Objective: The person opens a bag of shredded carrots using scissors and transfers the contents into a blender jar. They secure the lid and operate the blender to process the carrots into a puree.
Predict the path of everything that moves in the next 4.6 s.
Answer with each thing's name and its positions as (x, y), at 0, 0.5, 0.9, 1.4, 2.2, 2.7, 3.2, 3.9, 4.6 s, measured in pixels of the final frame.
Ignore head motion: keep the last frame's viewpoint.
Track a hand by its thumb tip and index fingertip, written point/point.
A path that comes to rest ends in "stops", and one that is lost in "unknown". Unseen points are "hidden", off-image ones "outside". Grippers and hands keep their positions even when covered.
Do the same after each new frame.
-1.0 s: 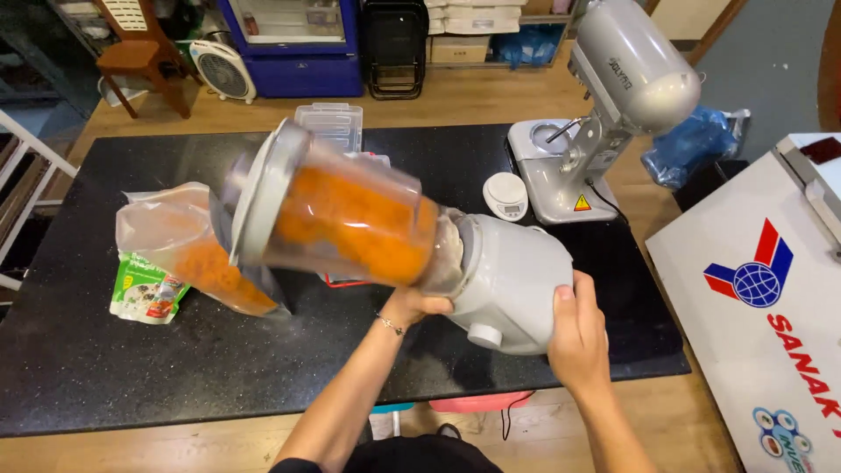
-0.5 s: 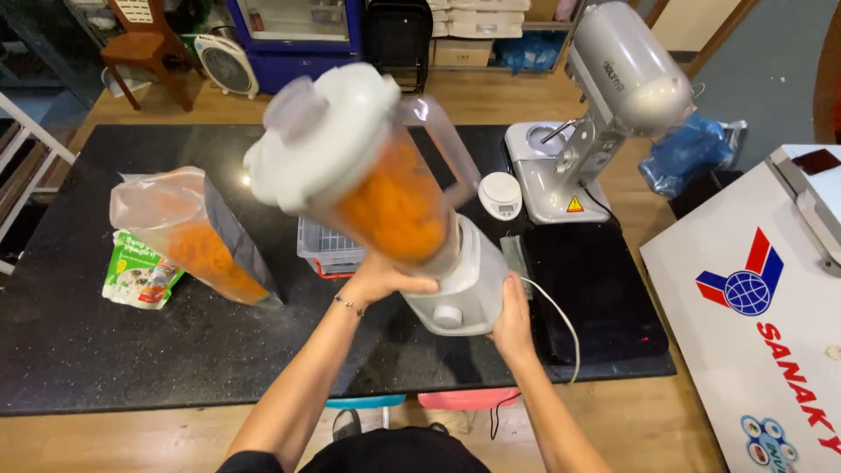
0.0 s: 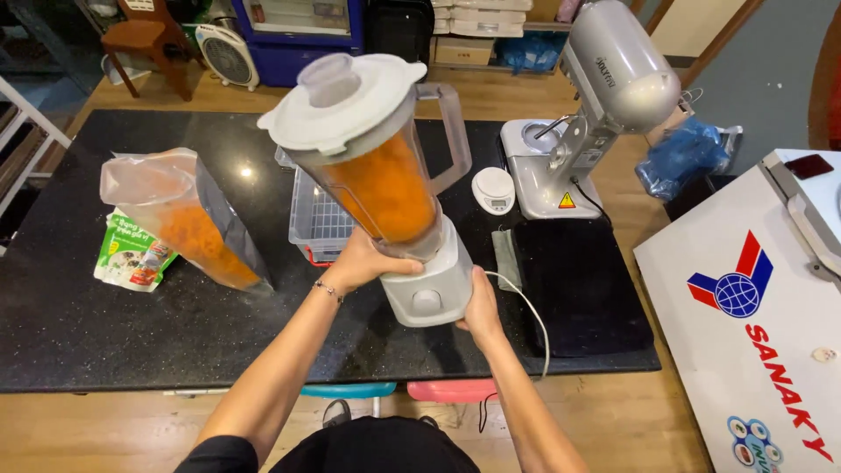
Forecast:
white blender motor base: (428, 281) (420, 298) (426, 294) (429, 315) (434, 316) (430, 307) (429, 310) (437, 315) (431, 307)
clear blender jar: (381, 181) (374, 188) (362, 200) (404, 223) (426, 237) (426, 271) stops
white round blender lid: (342, 100) (341, 106) (314, 130) (393, 162) (425, 177) (436, 229) (431, 228) (413, 218) (413, 222)
left hand: (422, 271)/(405, 215) (421, 272)/(394, 218) (418, 280)/(396, 230) (441, 293)/(407, 246) (446, 294)/(413, 253) (436, 305)/(413, 247) (438, 309)/(415, 253) (441, 313)/(425, 271) (437, 305)/(417, 262)
right hand: (478, 271)/(465, 275) (467, 280)/(451, 288) (470, 284)/(456, 286) (459, 299)/(445, 312) (467, 302)/(453, 315) (446, 327)/(443, 339) (427, 326)/(437, 329) (423, 330)/(441, 327) (411, 324)/(456, 273)

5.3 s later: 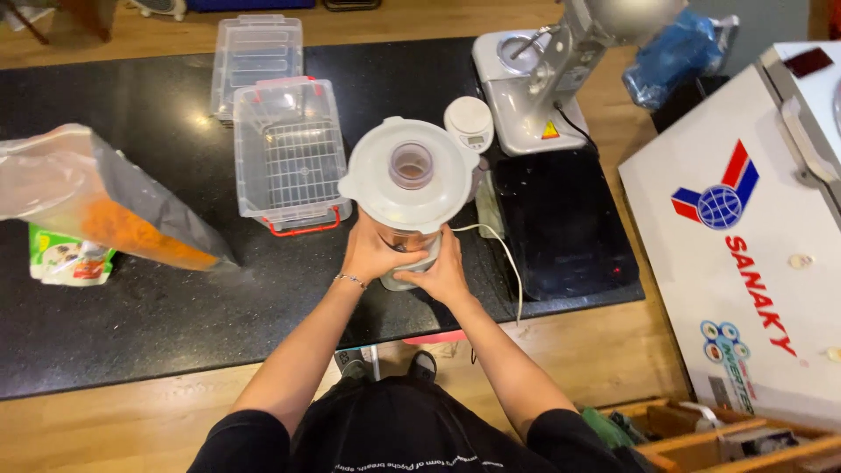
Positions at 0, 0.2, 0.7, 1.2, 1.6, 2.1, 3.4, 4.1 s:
clear blender jar: (409, 229) (412, 228) (415, 223) (393, 204) (345, 195) (337, 147) (305, 104) (282, 93)
white round blender lid: (410, 172) (416, 172) (421, 167) (383, 130) (320, 121) (307, 65) (301, 282) (313, 283)
left hand: (431, 259)/(384, 199) (432, 257)/(384, 201) (433, 253)/(383, 209) (424, 248)/(363, 194) (381, 242)/(317, 180) (328, 202)/(222, 123) (255, 279)/(293, 278) (280, 206)/(282, 223)
right hand: (394, 280)/(436, 221) (393, 280)/(434, 219) (398, 277)/(432, 221) (488, 126)/(466, 118) (392, 82)/(388, 111) (372, 33)/(385, 78) (294, 168)/(299, 146) (305, 163)/(305, 161)

